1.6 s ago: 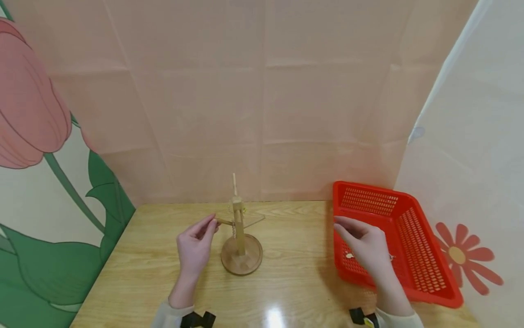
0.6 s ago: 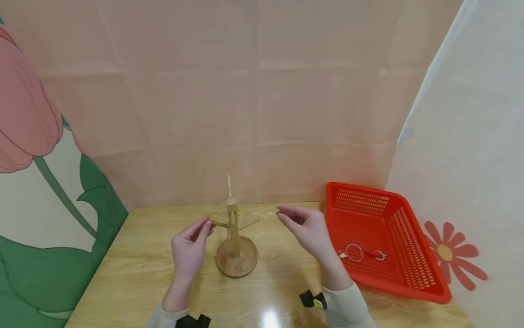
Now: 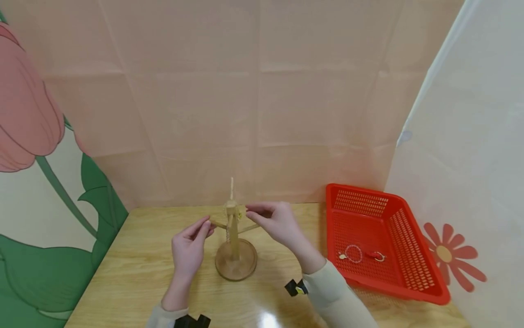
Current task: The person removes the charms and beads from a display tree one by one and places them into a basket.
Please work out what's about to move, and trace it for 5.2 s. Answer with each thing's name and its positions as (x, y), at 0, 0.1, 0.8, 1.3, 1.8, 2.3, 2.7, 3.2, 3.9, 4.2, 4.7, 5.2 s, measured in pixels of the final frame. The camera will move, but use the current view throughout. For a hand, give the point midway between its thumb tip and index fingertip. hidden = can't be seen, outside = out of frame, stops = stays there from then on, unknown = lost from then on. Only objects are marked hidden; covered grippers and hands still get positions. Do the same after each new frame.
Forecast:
yellow bead bracelet with yellow-green charm: (238, 213) (238, 213) (237, 214) (237, 213) (237, 212) (237, 211) (237, 210) (236, 209) (236, 207) stops
right hand: (255, 212) (252, 212) (245, 209) (245, 209) (244, 208) (246, 208) (246, 208) (245, 208) (245, 205) (247, 205) (245, 203) (245, 201)

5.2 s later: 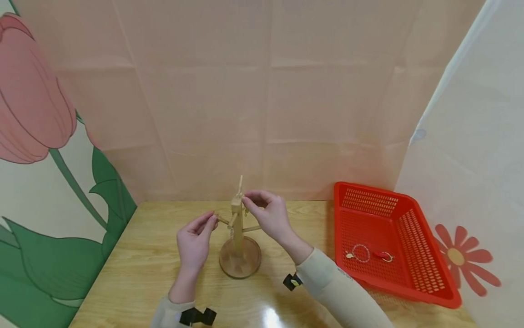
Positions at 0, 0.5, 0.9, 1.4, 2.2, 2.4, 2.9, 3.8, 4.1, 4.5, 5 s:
yellow bead bracelet with yellow-green charm: (242, 200) (241, 198) (241, 195) (242, 191) (240, 185) (239, 183) (242, 178) (255, 180) (265, 179) (285, 179) (310, 195)
right hand: (252, 198) (252, 196) (253, 193) (256, 188) (252, 180) (252, 179) (254, 174) (267, 177) (277, 175) (296, 176) (321, 192)

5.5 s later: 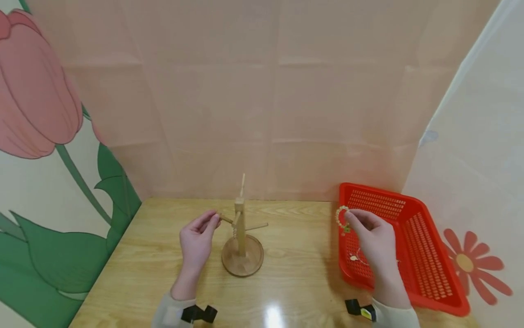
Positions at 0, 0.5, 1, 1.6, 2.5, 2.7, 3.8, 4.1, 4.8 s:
yellow bead bracelet with yellow-green charm: (343, 217) (368, 220) (375, 226) (381, 242) (384, 265) (385, 267) (387, 270) stops
right hand: (357, 212) (381, 215) (388, 221) (393, 237) (395, 259) (396, 261) (400, 266) (402, 267) (401, 256)

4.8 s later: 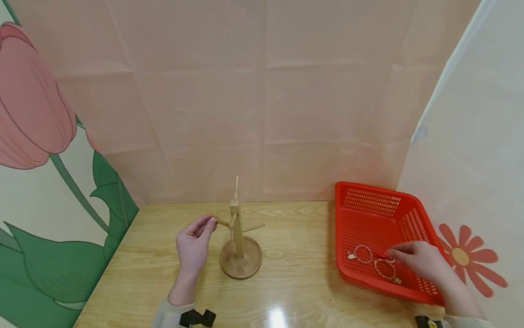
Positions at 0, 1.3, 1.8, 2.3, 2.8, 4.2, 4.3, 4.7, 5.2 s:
wooden display tree: (238, 234) (240, 232) (240, 230) (240, 229) (240, 227) (247, 226) stops
left hand: (223, 218) (224, 220) (226, 221) (227, 222) (233, 225) (251, 234) (253, 236) (252, 236) (230, 218)
right hand: (398, 253) (329, 211) (295, 212) (285, 218) (291, 217) (290, 219) (289, 219) (288, 220) (275, 224)

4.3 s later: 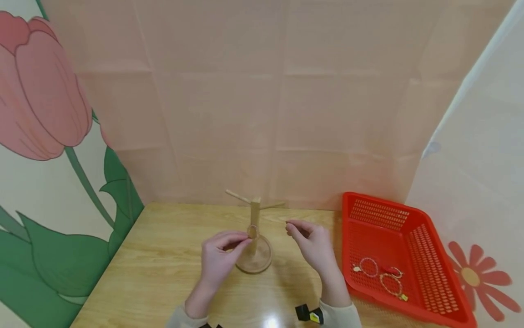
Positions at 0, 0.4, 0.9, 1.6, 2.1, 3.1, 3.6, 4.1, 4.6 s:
pale pink bead bracelet with small charms: (253, 232) (253, 232) (253, 232) (256, 231) (259, 231) (262, 230) (267, 232) (274, 235) (281, 237)
left hand: (260, 241) (258, 241) (238, 221) (239, 196) stops
right hand: (296, 226) (295, 226) (281, 230) (268, 231) (268, 229) (268, 229) (271, 231) (273, 231) (275, 231)

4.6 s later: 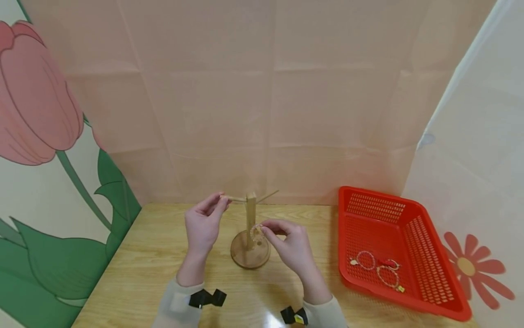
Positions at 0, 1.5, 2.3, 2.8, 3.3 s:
pale pink bead bracelet with small charms: (257, 233) (267, 232) (271, 229) (281, 229) (311, 232)
right hand: (270, 228) (278, 226) (284, 224) (295, 222) (327, 224)

